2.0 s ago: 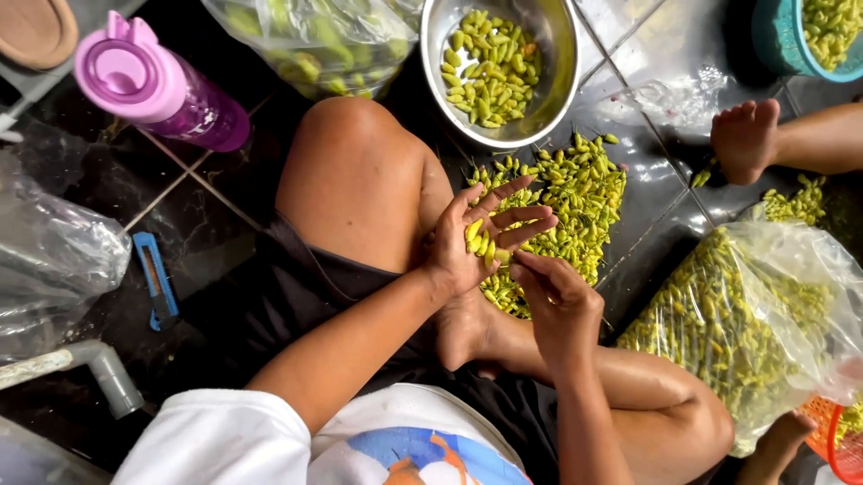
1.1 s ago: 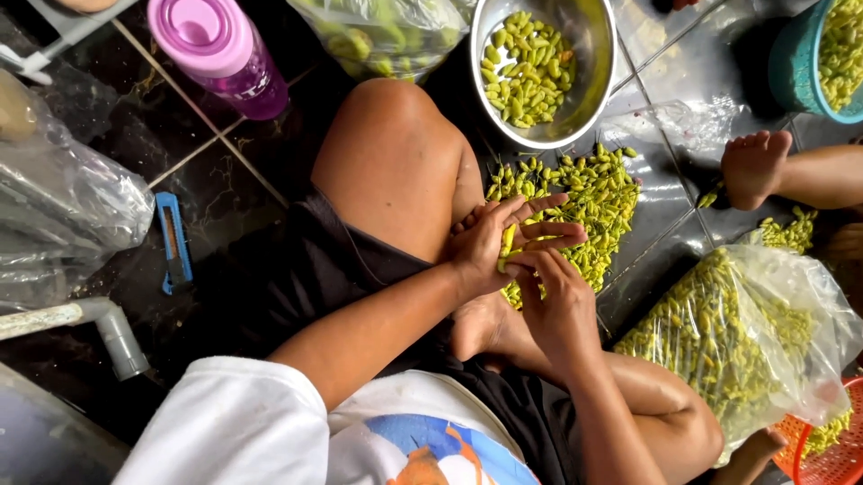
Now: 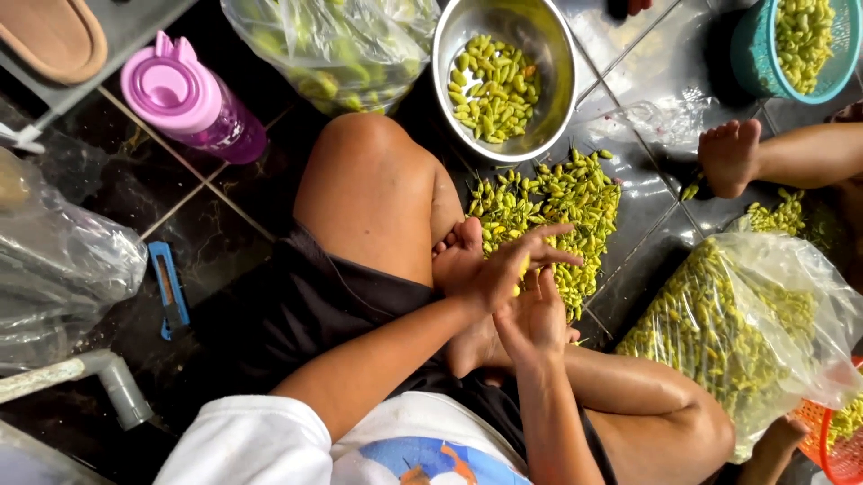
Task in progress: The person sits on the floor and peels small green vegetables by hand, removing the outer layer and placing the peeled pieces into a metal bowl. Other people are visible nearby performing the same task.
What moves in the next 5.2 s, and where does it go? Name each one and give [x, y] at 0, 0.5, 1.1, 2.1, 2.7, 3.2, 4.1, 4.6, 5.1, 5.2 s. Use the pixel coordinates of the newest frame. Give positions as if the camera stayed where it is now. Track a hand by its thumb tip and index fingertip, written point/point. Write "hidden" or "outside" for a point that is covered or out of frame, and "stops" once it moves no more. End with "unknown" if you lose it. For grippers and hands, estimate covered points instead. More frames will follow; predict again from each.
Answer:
pile of green chilies: [556, 222] [556, 222] [556, 222] [533, 240] [557, 242] stops
small green chili: hidden hidden hidden hidden hidden hidden [528, 286] [488, 257] stops
left hand: [540, 239]/[572, 225] [549, 252]/[551, 193] [512, 217]/[499, 165] [511, 219]/[509, 168] [512, 226]/[527, 191] [515, 227]/[531, 205] [511, 219]/[543, 204] [493, 202]/[527, 191] [493, 197]/[528, 187] [497, 198]/[534, 188]
right hand: [554, 263]/[530, 252] [558, 203]/[529, 195] [596, 191]/[626, 187] [589, 166]/[595, 142] [574, 248]/[573, 230] [685, 422]/[663, 384] [537, 286]/[538, 273] [490, 268]/[490, 267] [507, 263]/[505, 261] [508, 259]/[506, 257]

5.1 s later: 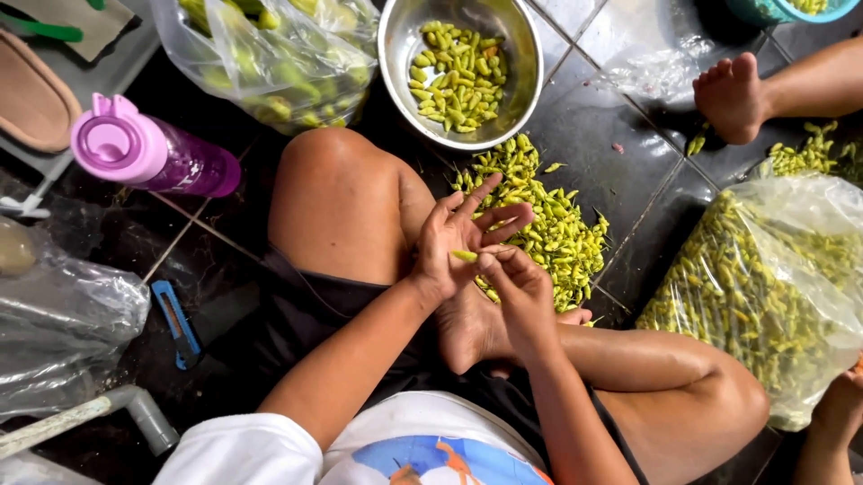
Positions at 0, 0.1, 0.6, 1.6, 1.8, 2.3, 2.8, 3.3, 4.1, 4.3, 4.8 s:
small green chili: [464, 255] [465, 250] [458, 248] [465, 249] [463, 251] [467, 237] [475, 221] [475, 196] hidden hidden hidden
small green chili: hidden hidden hidden [494, 270] [478, 239] [486, 245] [472, 237] [474, 213] hidden hidden hidden
small green chili: hidden hidden hidden hidden hidden hidden hidden hidden [543, 233] [496, 227] [469, 239]
left hand: [457, 192]/[497, 175] [461, 192]/[502, 175] [454, 190]/[496, 169] [462, 190]/[495, 174] [459, 191]/[492, 179] [462, 194]/[498, 183] [479, 206]/[513, 187] [466, 178]/[500, 159] [461, 148]/[499, 130] [469, 158]/[484, 135] [460, 163]/[480, 142]
right hand: [480, 257]/[478, 255] [480, 252]/[480, 250] [495, 267]/[492, 259] [510, 275]/[512, 261] [494, 248]/[497, 247] [477, 264]/[474, 261] [565, 245]/[559, 236] [565, 237]/[564, 219] [555, 242]/[557, 230] [508, 237]/[511, 226] [468, 255]/[467, 251]

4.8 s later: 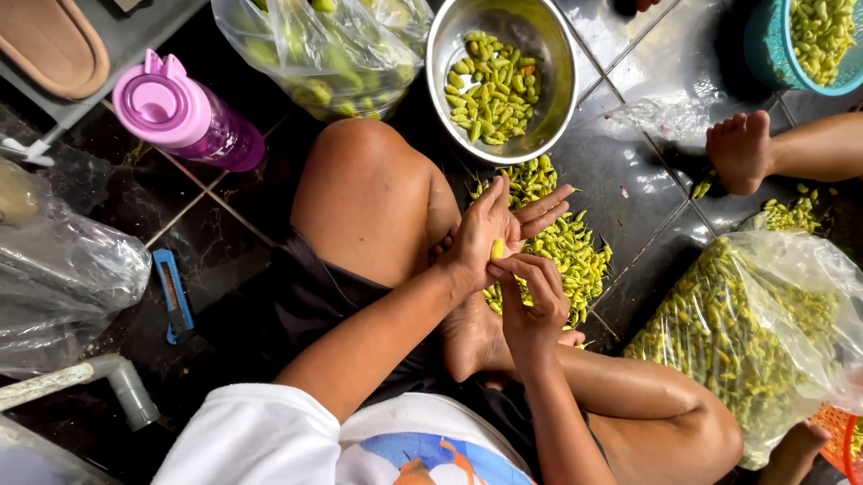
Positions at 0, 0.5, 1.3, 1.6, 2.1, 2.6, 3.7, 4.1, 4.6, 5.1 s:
small green chili: hidden hidden hidden [549, 245] [503, 225] [491, 223] hidden hidden hidden hidden
small yellowish chili: hidden hidden hidden hidden hidden hidden hidden [572, 255] [501, 239] [491, 245]
left hand: [499, 173]/[521, 155] [491, 160]/[519, 151] [459, 144]/[463, 121] [473, 152]/[477, 128] [494, 174]/[506, 161] [483, 162]/[516, 150] [462, 151]/[462, 123] [473, 158]/[476, 133] [497, 177]/[508, 158] [496, 173]/[516, 164]
right hand: [495, 265]/[496, 260] [566, 285]/[569, 266] [543, 215]/[539, 201] [534, 239]/[538, 230] [512, 241]/[515, 239] [532, 279]/[526, 271] [520, 224]/[521, 210] [578, 252]/[582, 241] [518, 250]/[520, 240] [492, 263]/[493, 255]

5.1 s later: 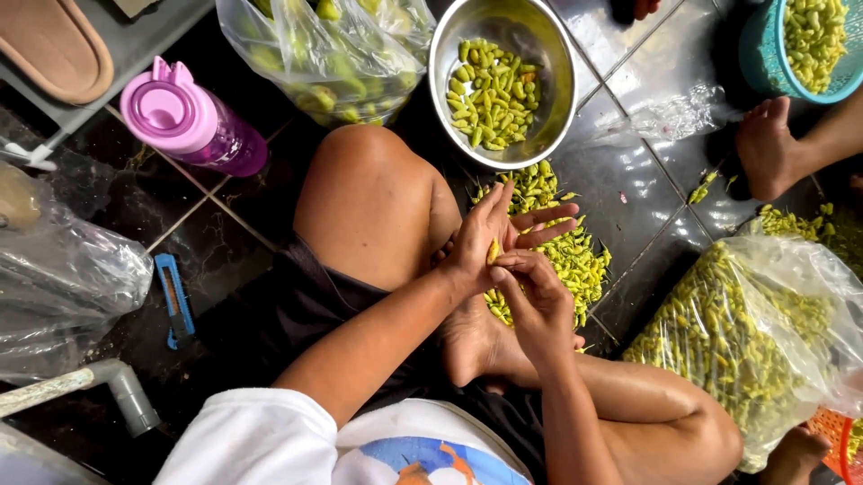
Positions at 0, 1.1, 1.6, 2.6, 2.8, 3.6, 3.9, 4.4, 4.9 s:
small yellowish chili: [494, 251] [489, 235] [480, 230] [501, 229] [490, 234] [488, 250] [495, 259] [510, 265] hidden
small green chili: hidden hidden hidden [600, 255] [586, 256] [502, 250] [506, 261] [520, 267] hidden
left hand: [499, 179]/[517, 170] [484, 157]/[527, 140] [470, 158]/[515, 141] [478, 167]/[512, 162] [475, 165]/[514, 159] [499, 188]/[537, 183] [510, 200]/[553, 201] [525, 199]/[565, 188] [511, 196]/[497, 134]
right hand: [495, 268]/[496, 260] [533, 225]/[564, 192] [548, 217]/[554, 212] [597, 265]/[610, 242] [580, 272]/[594, 250] [497, 264]/[494, 261] [498, 282]/[490, 281] [574, 273]/[556, 245] [578, 182]/[538, 161]

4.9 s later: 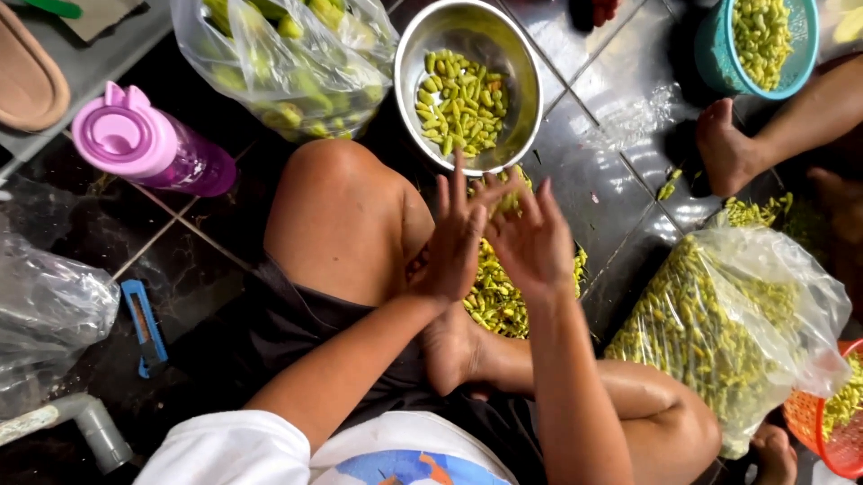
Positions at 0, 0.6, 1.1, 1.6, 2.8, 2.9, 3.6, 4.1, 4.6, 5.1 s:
pile of green chilies: [506, 263] [506, 263] [506, 263] [536, 234] [518, 253] [513, 256] [523, 262] stops
small green chili: hidden hidden hidden hidden hidden hidden [568, 287] [500, 282] [491, 281] [482, 280]
left hand: [480, 208]/[464, 147] [434, 163]/[397, 102] [426, 158]/[388, 105] [437, 166]/[401, 113] [435, 172]/[416, 127] [441, 173]/[427, 129] [448, 190]/[460, 164] [486, 223]/[502, 207] [493, 237]/[510, 224] [498, 247]/[515, 240]
right hand: [549, 190]/[510, 170] [476, 202]/[474, 186] [444, 182]/[451, 182] [423, 242]/[420, 221] [473, 207]/[485, 182] [481, 226]/[485, 209] [546, 280]/[551, 254] [517, 281]/[517, 267] [481, 274]/[484, 271] [482, 310]/[486, 303]

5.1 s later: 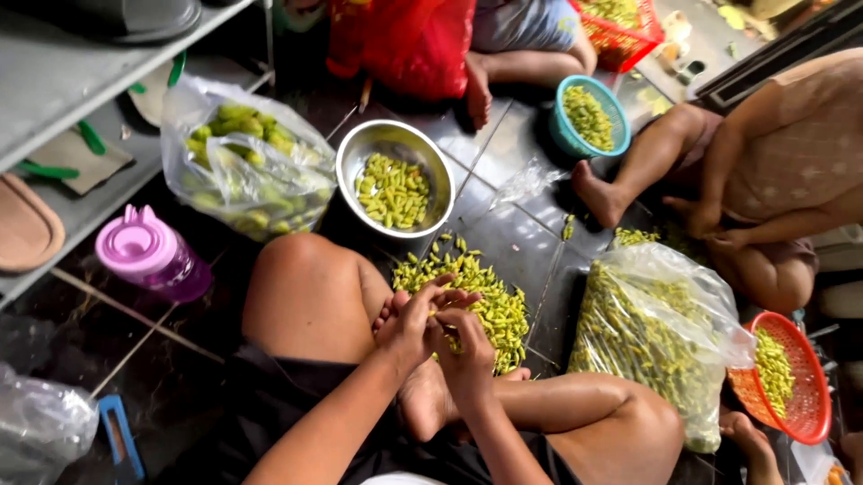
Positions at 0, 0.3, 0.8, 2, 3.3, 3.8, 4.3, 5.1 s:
small green chili: [433, 311] [427, 320] [420, 332] hidden hidden hidden hidden hidden
small green chili: hidden hidden hidden hidden [464, 312] [429, 314] hidden hidden
left hand: [442, 288]/[454, 280] [441, 298]/[449, 289] [434, 295]/[443, 282] [393, 260]/[404, 246] [412, 265]/[428, 252] [423, 281]/[438, 267] [427, 297]/[439, 280] [439, 319]/[444, 308]
right hand: [435, 325]/[436, 318] [446, 328]/[443, 321] [474, 336]/[472, 330] [477, 242]/[478, 230] [468, 318]/[466, 303] [436, 322]/[438, 310] [434, 329]/[440, 326] [427, 339]/[432, 326]

